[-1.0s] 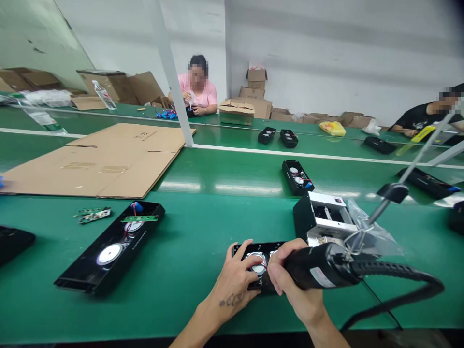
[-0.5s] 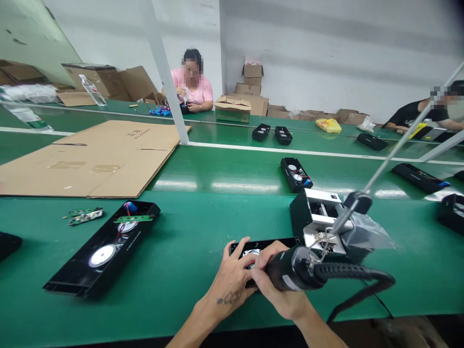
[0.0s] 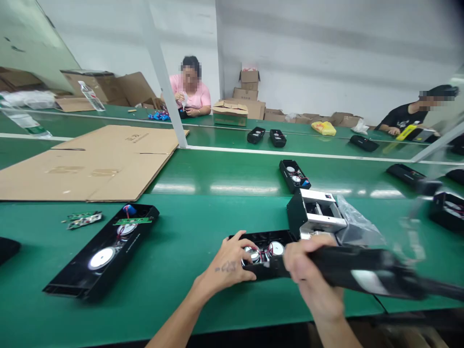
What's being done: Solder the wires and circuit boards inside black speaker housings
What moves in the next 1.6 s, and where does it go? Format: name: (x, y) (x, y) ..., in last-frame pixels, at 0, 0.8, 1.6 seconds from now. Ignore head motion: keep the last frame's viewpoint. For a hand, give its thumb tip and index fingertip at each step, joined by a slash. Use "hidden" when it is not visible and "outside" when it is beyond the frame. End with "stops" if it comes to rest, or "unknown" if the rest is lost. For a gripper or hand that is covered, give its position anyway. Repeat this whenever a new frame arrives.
black electric screwdriver: (348, 268) (355, 268) (379, 227)
left hand: (254, 279)/(253, 272) (268, 286)/(269, 270) (272, 281)/(264, 276)
right hand: (300, 255)/(307, 254) (330, 254)/(335, 252) (344, 215)/(352, 219)

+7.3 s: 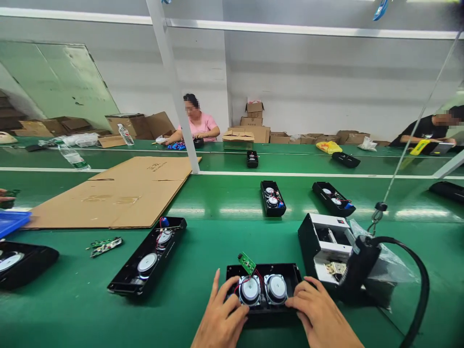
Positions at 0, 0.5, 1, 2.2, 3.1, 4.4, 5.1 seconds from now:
black speaker housing: (263, 289) (264, 293) (264, 290) (264, 279) (264, 277) (264, 272) (264, 285)
left hand: (241, 306)/(247, 311) (248, 311)/(254, 313) (251, 308)/(256, 302) (251, 291)/(245, 284) (253, 295)/(246, 284) (252, 289)/(245, 280) (251, 312)/(250, 302)
right hand: (304, 309)/(285, 308) (250, 268)/(244, 261) (282, 300)/(266, 303) (261, 290)/(254, 280) (254, 291)/(250, 278) (254, 290)/(253, 275) (277, 284)/(270, 269)

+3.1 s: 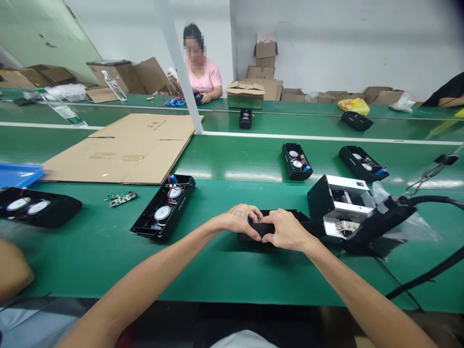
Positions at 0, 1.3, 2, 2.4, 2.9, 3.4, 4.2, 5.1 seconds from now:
black electric screwdriver: (381, 221) (381, 221) (381, 221) (373, 222) outside (394, 225) hidden (317, 246)
black speaker housing: (272, 229) (272, 225) (272, 235) (273, 241) (275, 241) (277, 243) (272, 245) (273, 244)
left hand: (262, 243)/(255, 234) (261, 238)/(254, 231) (259, 255)/(259, 247) (256, 257)/(259, 254) (257, 257)/(260, 256) (262, 261)/(264, 258) (267, 265)/(272, 256) (267, 260)/(269, 258)
right hand: (262, 239)/(258, 230) (262, 239)/(262, 228) (287, 236)/(281, 223) (363, 221)/(370, 217) (432, 218)/(450, 218) (360, 218)/(369, 217) unknown

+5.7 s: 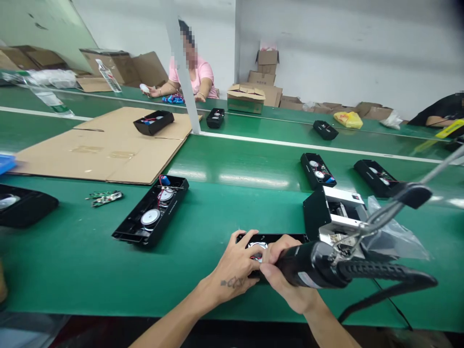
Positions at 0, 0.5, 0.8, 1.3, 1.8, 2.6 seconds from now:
black electric screwdriver: (304, 265) (359, 268) (389, 270) (378, 269) (385, 269) (407, 267)
black speaker housing: (268, 255) (273, 247) (273, 240) (273, 251) (266, 252) (267, 252)
left hand: (261, 272)/(267, 269) (260, 269)/(258, 260) (257, 255)/(253, 245) (265, 277)/(270, 265) (281, 273)/(274, 269) (281, 275)/(275, 268)

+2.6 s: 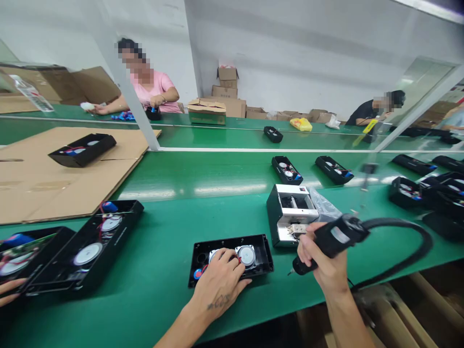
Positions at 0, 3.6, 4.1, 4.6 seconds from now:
black electric screwdriver: (330, 241) (313, 224) stops
black speaker housing: (231, 261) (232, 174) stops
black speaker housing: (91, 246) (128, 237) (174, 247) (225, 260)
left hand: (248, 280)/(241, 275) (143, 266)/(140, 248) (208, 262)/(214, 252) (201, 280)/(208, 274)

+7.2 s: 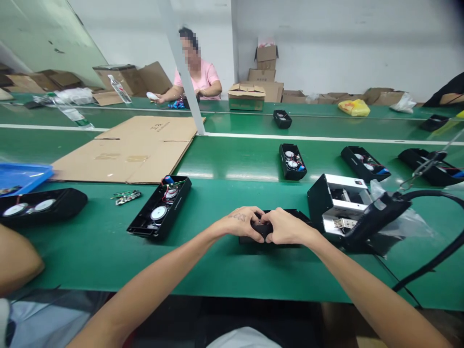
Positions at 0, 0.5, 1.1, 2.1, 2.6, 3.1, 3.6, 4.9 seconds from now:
black electric screwdriver: (373, 220) (373, 220) (376, 219) (388, 211) outside (399, 260) hidden outside
black speaker housing: (273, 228) (274, 231) (274, 240) (272, 238) (283, 246) stops
left hand: (262, 242)/(255, 235) (264, 244)/(255, 234) (261, 260)/(257, 256) (258, 255)/(255, 252) (271, 267)/(268, 261) stops
right hand: (270, 239)/(265, 235) (266, 240)/(259, 235) (373, 221)/(393, 209) (354, 209)/(363, 209) (409, 254)/(418, 248) (347, 244)/(354, 241) unknown

